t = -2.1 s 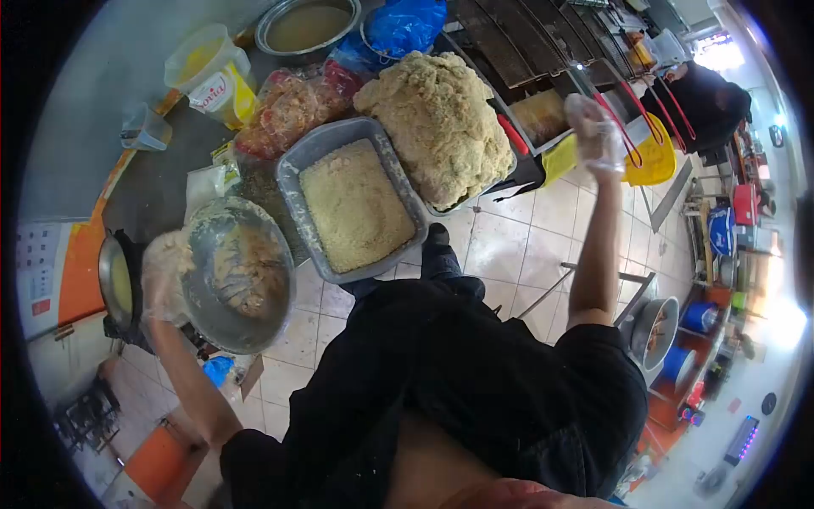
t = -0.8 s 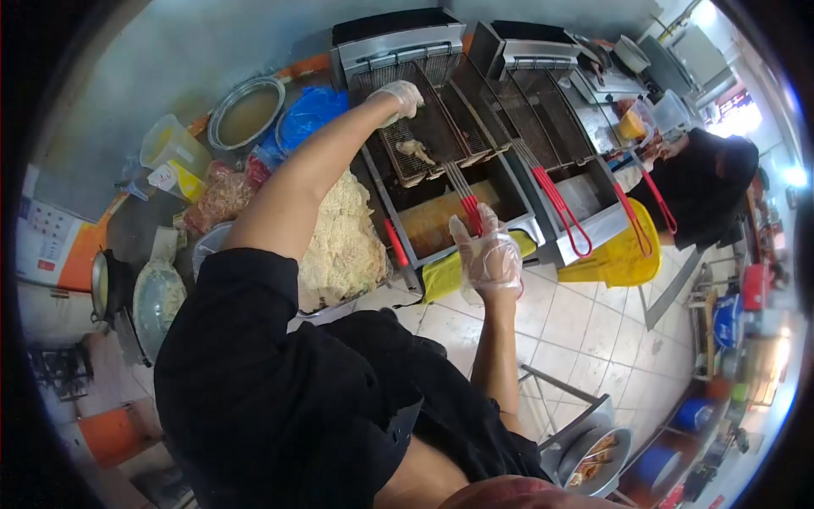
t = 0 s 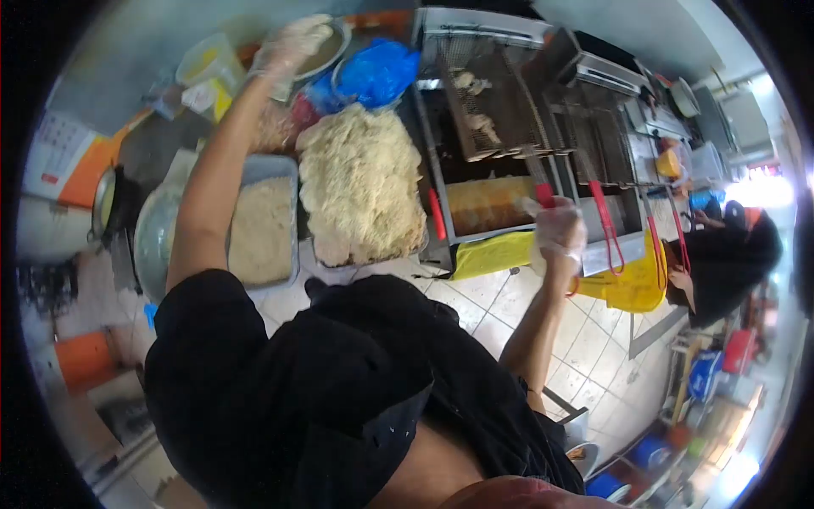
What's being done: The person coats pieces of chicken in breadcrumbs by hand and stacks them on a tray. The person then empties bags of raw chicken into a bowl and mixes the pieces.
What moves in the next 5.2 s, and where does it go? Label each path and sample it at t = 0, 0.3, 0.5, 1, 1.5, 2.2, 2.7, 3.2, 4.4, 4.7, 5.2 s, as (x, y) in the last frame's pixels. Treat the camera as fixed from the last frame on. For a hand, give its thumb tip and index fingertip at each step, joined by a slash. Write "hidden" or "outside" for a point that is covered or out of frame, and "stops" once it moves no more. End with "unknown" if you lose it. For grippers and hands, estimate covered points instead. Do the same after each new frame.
wire fryer basket with red handle: (491, 102) (482, 103) (470, 125) hidden hidden (466, 139) stops
handful of battered chicken pieces: hidden hidden hidden hidden (175, 243) (184, 233) (197, 243) (163, 236) (459, 137) (476, 103) hidden
left hand: (323, 33)/(322, 21) (167, 172)/(162, 162) (170, 247)/(165, 237) (179, 266)/(178, 254) (182, 245)/(185, 237) (193, 232)/(190, 224) (198, 240)/(195, 232) (167, 232)/(167, 220) (463, 141)/(464, 140) (473, 105)/(480, 105) (490, 43)/(496, 49)
right hand: (534, 204)/(552, 204) (527, 222)/(541, 219) (506, 224)/(518, 225) (448, 217)/(465, 204) (312, 226)/(335, 211) (339, 229)/(359, 216) (364, 227)/(381, 210) (407, 211)/(419, 200) (477, 350)/(482, 347) (480, 343)/(488, 339) (470, 337)/(479, 329)

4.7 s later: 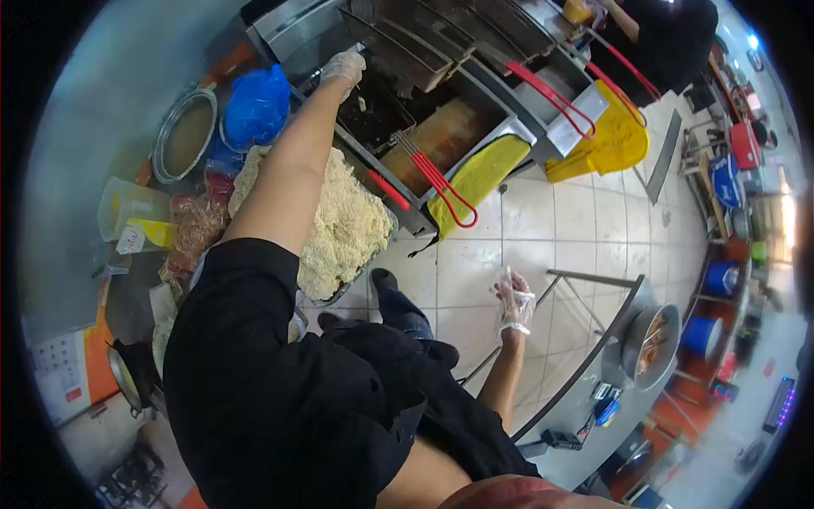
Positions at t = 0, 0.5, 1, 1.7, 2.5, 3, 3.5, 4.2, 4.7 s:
handful of battered chicken pieces: hidden hidden hidden (202, 366) (207, 366) (209, 374) (210, 367) (212, 361) (212, 352)
breaded chicken piece: hidden hidden hidden hidden (232, 324) (278, 324) (270, 266) (258, 278) (213, 302)
left hand: (355, 73)/(362, 67) (319, 10)/(331, 11) (109, 312)/(94, 295) (210, 368)/(205, 362) (213, 370)/(214, 362) (217, 382)/(216, 372) (218, 374)/(217, 361) (212, 362)/(212, 354) (213, 355)/(213, 348)
right hand: (504, 283)/(510, 273) (489, 285)/(494, 271) (326, 260)/(334, 252) (253, 324)/(237, 302) (225, 321)/(223, 308) (283, 330)/(280, 314) (270, 262)/(267, 261) (264, 289)/(267, 274) (215, 306)/(207, 281)

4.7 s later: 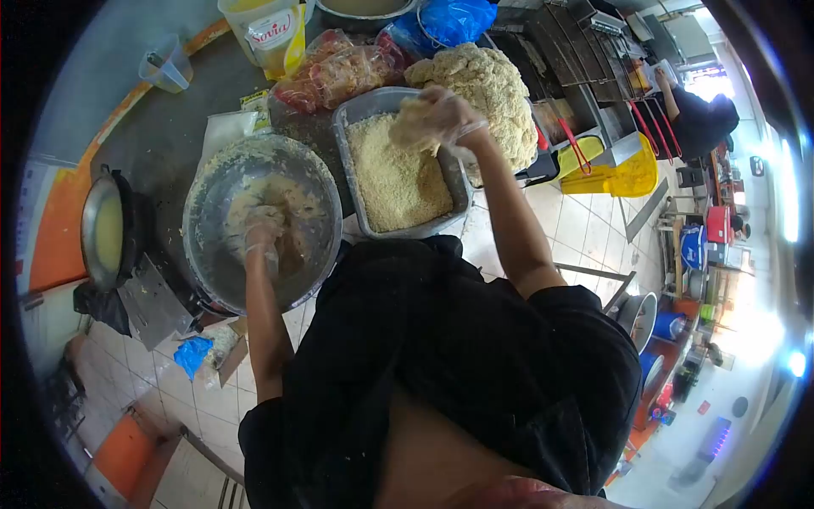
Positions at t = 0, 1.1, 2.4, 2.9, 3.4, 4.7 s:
handful of battered chicken pieces: (267, 219) (538, 48) hidden hidden hidden hidden
red and clear plastic chicken bag: (315, 79) (315, 79) (315, 79) (315, 79) (315, 79) (289, 99)
left hand: (271, 221)/(267, 216) (551, 57)/(543, 55) (569, 13)/(569, 20) (339, 31)/(352, 3) (189, 207)/(194, 185) (225, 92)/(244, 85)
right hand: (419, 128)/(421, 103) (548, 154)/(543, 149) (593, 149)/(595, 134) (434, 114)/(431, 96) (291, 192)/(281, 186) (291, 61)/(284, 46)

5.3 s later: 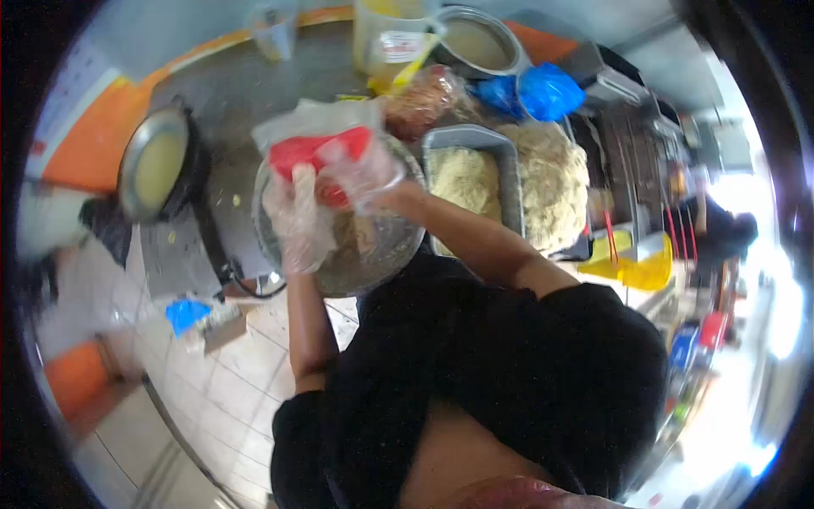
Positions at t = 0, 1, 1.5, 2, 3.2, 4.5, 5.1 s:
red and clear plastic chicken bag: (324, 159) (372, 163) (405, 243) (351, 175) (352, 171) (324, 159) (231, 209)
left hand: (304, 165)/(307, 155) (378, 181)/(342, 165) (368, 227)/(327, 187) (353, 264)/(340, 236) (345, 180)/(362, 175) (347, 209)/(342, 205) (228, 267)/(230, 267)
right hand: (329, 168)/(333, 160) (496, 188)/(463, 191) (531, 226)/(529, 212) (435, 157)/(405, 157) (365, 174)/(353, 171) (426, 85)/(418, 95) (456, 95)/(454, 88)

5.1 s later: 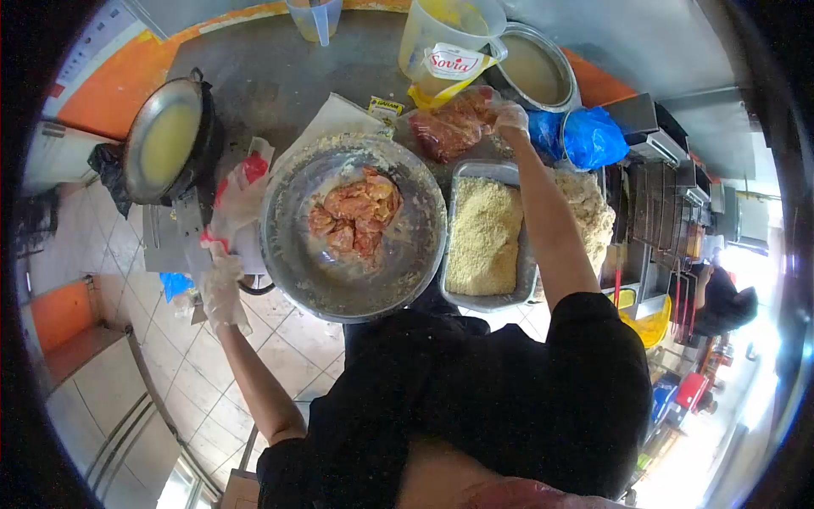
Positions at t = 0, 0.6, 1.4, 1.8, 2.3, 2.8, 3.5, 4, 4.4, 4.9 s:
red and clear plastic chicken bag: (455, 123) (470, 122) (448, 124) (340, 151) (355, 179) (315, 233) (404, 209) (394, 208) (401, 217) (433, 218)
left hand: (227, 265)/(229, 264) (269, 262)/(272, 264) (530, 168)/(506, 136) (342, 186)/(335, 166) (383, 245)/(377, 220) (371, 309)/(381, 278) (365, 287)/(378, 255) (401, 252)/(400, 224) (367, 241)/(384, 233) (376, 261)/(390, 234)
right hand: (498, 122)/(498, 114) (469, 120)/(451, 112) (486, 144)/(513, 104) (386, 194)/(392, 182) (393, 157)/(405, 140) (374, 283)/(362, 268) (423, 196)/(386, 192) (374, 231)/(375, 200) (386, 244)/(386, 224) (386, 211)/(381, 209)

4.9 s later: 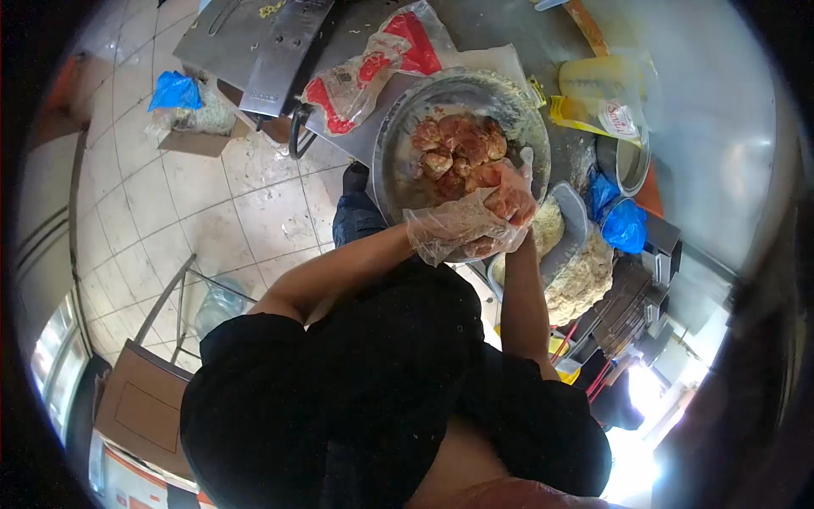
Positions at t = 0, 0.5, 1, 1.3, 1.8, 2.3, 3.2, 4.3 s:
red and clear plastic chicken bag: (375, 66) (375, 66) (375, 66) (375, 66) (375, 66) (375, 66) (375, 66) (383, 89)
red and clear plastic chicken bag: (506, 201) (502, 180) (534, 187) (538, 189) (550, 203) (543, 228) (468, 162) (527, 185)
left hand: (499, 217)/(507, 199) (505, 198)/(502, 203) (531, 217)/(533, 212) (550, 232)/(543, 242) (478, 206)/(493, 186) (479, 206)/(491, 184) (422, 90)/(444, 99) (450, 119)/(455, 89)
right hand: (499, 175)/(492, 168) (510, 154)/(514, 161) (539, 163)/(549, 153) (552, 144)/(555, 139) (590, 160)/(582, 151) (604, 191)/(583, 177) (475, 191)/(479, 175) (528, 172)/(541, 143)

